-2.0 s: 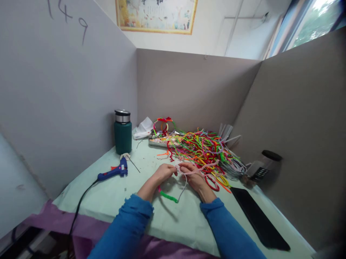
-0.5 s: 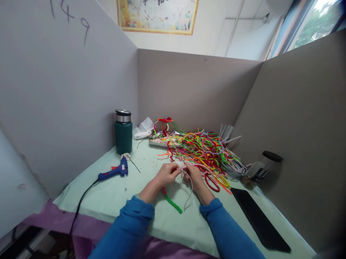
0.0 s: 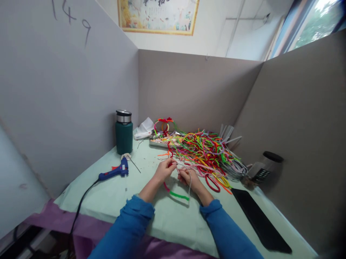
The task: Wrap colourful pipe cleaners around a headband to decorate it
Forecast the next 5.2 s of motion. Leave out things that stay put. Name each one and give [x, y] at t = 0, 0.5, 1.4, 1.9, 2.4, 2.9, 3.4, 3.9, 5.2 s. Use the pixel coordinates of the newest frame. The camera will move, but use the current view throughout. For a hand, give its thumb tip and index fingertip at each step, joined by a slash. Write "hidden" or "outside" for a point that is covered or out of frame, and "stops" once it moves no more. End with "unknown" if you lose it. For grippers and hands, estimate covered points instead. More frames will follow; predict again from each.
headband wrapped in green and pink: [176, 195] [174, 193] [170, 198] [168, 203] [168, 206] [173, 200] [176, 196] [175, 195] [170, 205]
pale pink pipe cleaner: [194, 166] [193, 168] [194, 183] [191, 190] [197, 168] [194, 166] [194, 168] [195, 168] [191, 181]
left hand: [177, 165]/[176, 165] [174, 163]/[176, 167] [178, 167]/[179, 173] [181, 172]/[179, 179] [184, 176]/[181, 179] [181, 169]/[179, 171] [177, 163]/[178, 167] [177, 167]/[180, 163] [182, 173]/[181, 179]
right hand: [178, 169]/[178, 179] [181, 168]/[177, 176] [184, 167]/[182, 167] [183, 168]/[181, 167] unknown

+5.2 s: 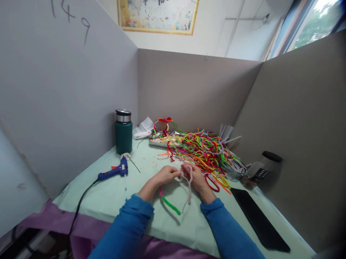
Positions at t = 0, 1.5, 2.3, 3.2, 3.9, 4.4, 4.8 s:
headband wrapped in green and pink: [169, 204] [176, 191] [175, 195] [172, 202] [173, 202] [172, 208] [176, 204]
pale pink pipe cleaner: [190, 181] [190, 161] [192, 167] [195, 189] [191, 185] [194, 168] [192, 165]
left hand: [181, 173]/[180, 179] [174, 164]/[173, 167] [176, 167]/[177, 171] [181, 179]/[176, 184] [181, 176]/[177, 181] [183, 177]/[180, 182] [179, 172]/[178, 178]
right hand: [184, 166]/[182, 167] [180, 168]/[180, 172] [183, 171]/[179, 170] [181, 177]/[178, 174] [182, 167]/[180, 171] [186, 163]/[183, 171] [185, 164]/[181, 171]

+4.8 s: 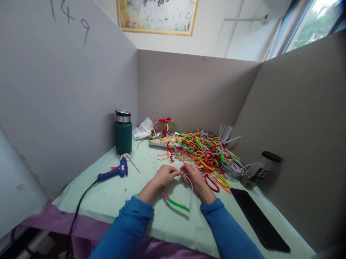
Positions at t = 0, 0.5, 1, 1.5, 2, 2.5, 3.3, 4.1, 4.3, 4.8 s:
headband wrapped in green and pink: [176, 204] [178, 202] [177, 203] [173, 206] [173, 204] [176, 199] [174, 197] [171, 205] [171, 208] [174, 209]
pale pink pipe cleaner: [191, 165] [185, 164] [184, 166] [190, 164] [194, 168] [193, 170] [195, 172] [190, 185] [190, 181] [187, 167]
left hand: [179, 172]/[178, 178] [176, 168]/[176, 175] [176, 170]/[177, 174] [179, 172]/[179, 178] [181, 170]/[181, 176] [178, 166]/[180, 169] [177, 167]/[178, 173] [181, 171]/[177, 180] [183, 172]/[178, 181] [182, 175]/[180, 180]
right hand: [185, 164]/[181, 171] [180, 170]/[181, 173] [178, 171]/[180, 173] [184, 167]/[184, 168] [183, 167]/[185, 172] [181, 171]/[183, 176] [182, 171]/[181, 171] [183, 168]/[180, 169] [184, 166]/[182, 171] [186, 164]/[184, 170]

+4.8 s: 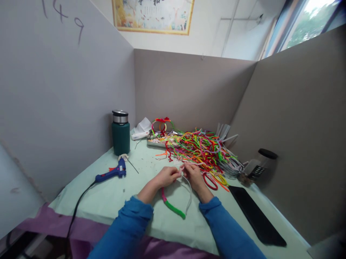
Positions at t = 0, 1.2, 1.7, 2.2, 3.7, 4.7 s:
headband wrapped in green and pink: [173, 208] [176, 196] [174, 195] [173, 204] [178, 199] [174, 195]
pale pink pipe cleaner: [185, 165] [191, 167] [192, 173] [189, 184] [190, 166] [189, 170]
left hand: [180, 174]/[178, 179] [177, 167]/[180, 166] [177, 164]/[177, 171] [178, 169]/[177, 177] [177, 166]/[178, 170] [176, 168]/[179, 171]
right hand: [185, 163]/[182, 169] [180, 168]/[180, 176] [180, 170]/[179, 171] [180, 170]/[178, 168] [180, 168]/[180, 174] [182, 167]/[182, 168]

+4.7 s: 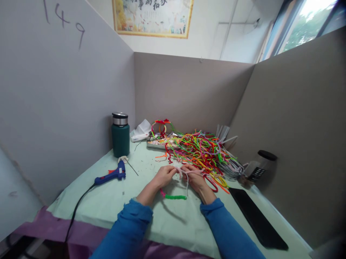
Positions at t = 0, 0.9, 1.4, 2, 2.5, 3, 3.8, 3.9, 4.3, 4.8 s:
headband wrapped in green and pink: [174, 197] [171, 207] [171, 214] [176, 206] [174, 203] [172, 205] [174, 203] [174, 203] [172, 202] [171, 205]
pale pink pipe cleaner: [189, 172] [185, 183] [190, 180] [181, 166] [181, 168] [181, 170] [176, 172] [176, 171] [178, 170] [181, 170]
left hand: [176, 170]/[179, 173] [178, 173]/[176, 179] [184, 174]/[180, 183] [178, 169]/[176, 176] [178, 170]/[175, 174] [177, 171]/[176, 175] [175, 171]/[174, 168] [175, 171]/[174, 167] [174, 170]/[176, 172] [179, 173]/[178, 177]

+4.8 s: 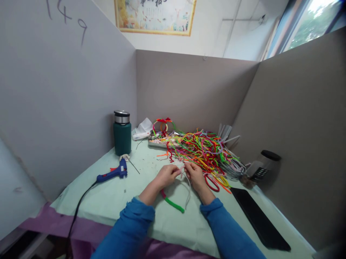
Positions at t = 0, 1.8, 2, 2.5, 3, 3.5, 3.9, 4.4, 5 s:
headband wrapped in green and pink: [172, 204] [175, 195] [176, 199] [175, 201] [174, 206] [175, 203] [177, 197] stops
pale pink pipe cleaner: [183, 169] [177, 166] [178, 167] [179, 168] [180, 170] [179, 169] [179, 167] stops
left hand: [181, 172]/[179, 176] [172, 165]/[174, 169] [175, 168]/[176, 172] [176, 170]/[175, 175] [179, 174]/[177, 179] [179, 171]/[178, 175] [177, 165]/[178, 168] [172, 164]/[174, 167] [173, 165]/[175, 167]
right hand: [186, 163]/[185, 169] [182, 168]/[178, 173] [191, 162]/[179, 162] [183, 167]/[179, 160] [182, 167]/[180, 167] [180, 169]/[179, 170] [181, 169]/[178, 169] [177, 172]/[175, 170] [181, 168]/[178, 167]

